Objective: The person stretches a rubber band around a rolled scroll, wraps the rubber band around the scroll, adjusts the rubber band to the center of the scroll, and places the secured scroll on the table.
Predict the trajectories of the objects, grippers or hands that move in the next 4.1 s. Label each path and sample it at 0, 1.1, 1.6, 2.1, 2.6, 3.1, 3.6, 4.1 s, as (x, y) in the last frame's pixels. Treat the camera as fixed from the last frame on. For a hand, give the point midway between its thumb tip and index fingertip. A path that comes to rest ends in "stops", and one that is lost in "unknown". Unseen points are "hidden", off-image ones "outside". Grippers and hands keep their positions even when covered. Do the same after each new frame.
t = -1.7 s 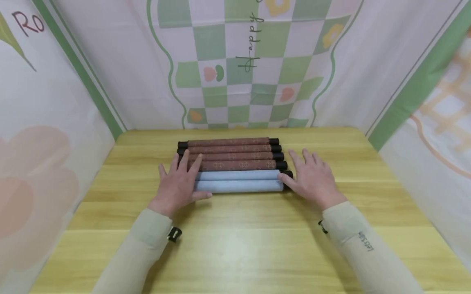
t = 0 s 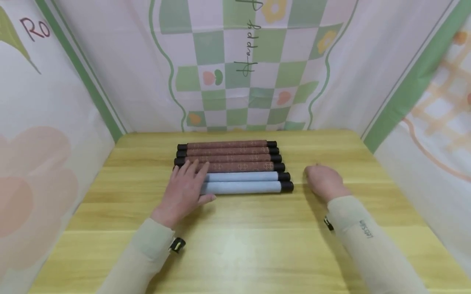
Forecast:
left hand: (221, 179) (225, 181) (235, 178) (251, 176) (255, 179) (252, 177) stops
right hand: (316, 174) (311, 170) (285, 168) (258, 174) stops

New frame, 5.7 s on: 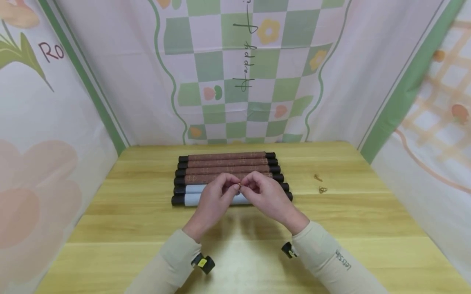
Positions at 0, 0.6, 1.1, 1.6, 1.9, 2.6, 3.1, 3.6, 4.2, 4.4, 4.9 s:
left hand: (249, 184) (250, 184) (247, 184) (241, 180) (244, 179) (247, 184) (241, 179) (242, 178) (253, 186) (253, 189) (245, 184)
right hand: (251, 187) (252, 184) (253, 185) (252, 185) (254, 182) (260, 175) (257, 179) (253, 184) (252, 180) (253, 181) (252, 186)

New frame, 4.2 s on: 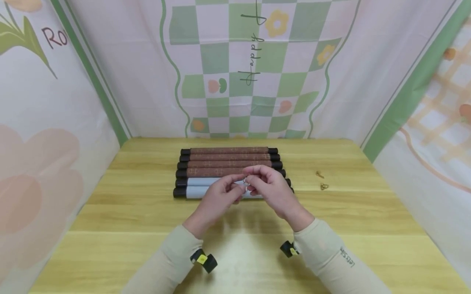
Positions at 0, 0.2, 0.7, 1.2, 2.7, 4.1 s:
thin tan rubber band: (245, 185) (245, 187) (244, 185) (243, 185) (262, 181) (263, 181)
right hand: (256, 174) (256, 175) (255, 181) (259, 184) (268, 165) (270, 166)

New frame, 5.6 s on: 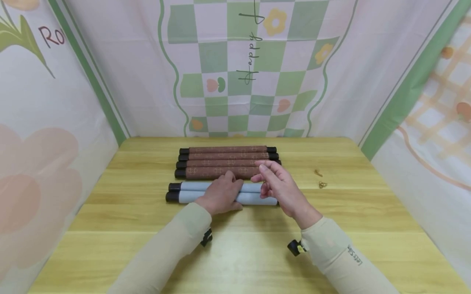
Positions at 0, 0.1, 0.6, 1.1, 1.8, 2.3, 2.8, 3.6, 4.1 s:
light blue rolled scroll: (230, 193) (230, 193) (229, 193) (229, 195) (228, 196) (227, 197) (225, 198) (213, 192) (211, 190)
thin tan rubber band: (262, 180) (262, 180) (262, 181) (263, 180) (267, 178) (267, 178) (267, 178) (278, 174) (280, 175)
left hand: (252, 195) (253, 195) (254, 197) (254, 199) (257, 194) (257, 193) (259, 196) (247, 189) (243, 187)
right hand: (268, 165) (268, 165) (268, 165) (269, 165) (273, 162) (272, 163) (273, 163) (282, 164) (285, 169)

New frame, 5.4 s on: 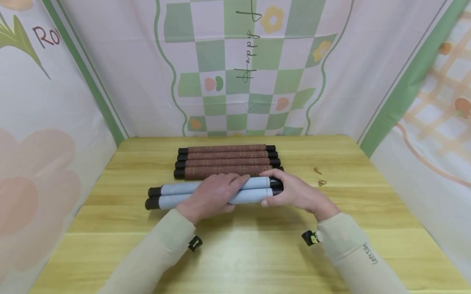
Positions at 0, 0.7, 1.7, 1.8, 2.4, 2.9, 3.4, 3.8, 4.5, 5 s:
light blue rolled scroll: (216, 193) (216, 197) (215, 194) (216, 194) (214, 193) (211, 193) (210, 192) (211, 193) (202, 188) (204, 186)
thin tan rubber band: (267, 188) (265, 189) (265, 189) (265, 189) (262, 188) (260, 184) (262, 187) (260, 187) (255, 180) (257, 180)
left hand: (253, 190) (264, 193) (260, 192) (259, 192) (258, 188) (257, 182) (256, 181) (256, 181) (245, 171) (246, 168)
right hand: (271, 188) (268, 189) (274, 190) (274, 191) (264, 195) (267, 198) (266, 205) (267, 212) (279, 219) (286, 210)

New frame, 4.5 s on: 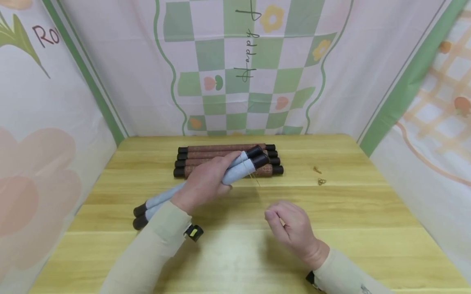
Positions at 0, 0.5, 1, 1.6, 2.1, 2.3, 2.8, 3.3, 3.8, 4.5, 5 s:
light blue rolled scroll: (202, 187) (204, 185) (209, 179) (217, 176) (214, 178) (213, 178) (210, 179) (211, 181) (211, 185) (209, 188) (203, 190)
thin tan rubber band: (255, 179) (257, 179) (260, 174) (264, 174) (266, 180) (265, 184) (258, 181) (265, 186) (267, 192) (261, 189) (259, 186)
left hand: (245, 170) (245, 166) (249, 164) (251, 165) (251, 168) (251, 171) (253, 173) (258, 178) (261, 183) (257, 180) (253, 179)
right hand: (278, 217) (285, 209) (294, 191) (294, 172) (294, 163) (288, 164) (281, 166) (274, 171) (270, 182) (271, 182) (278, 181)

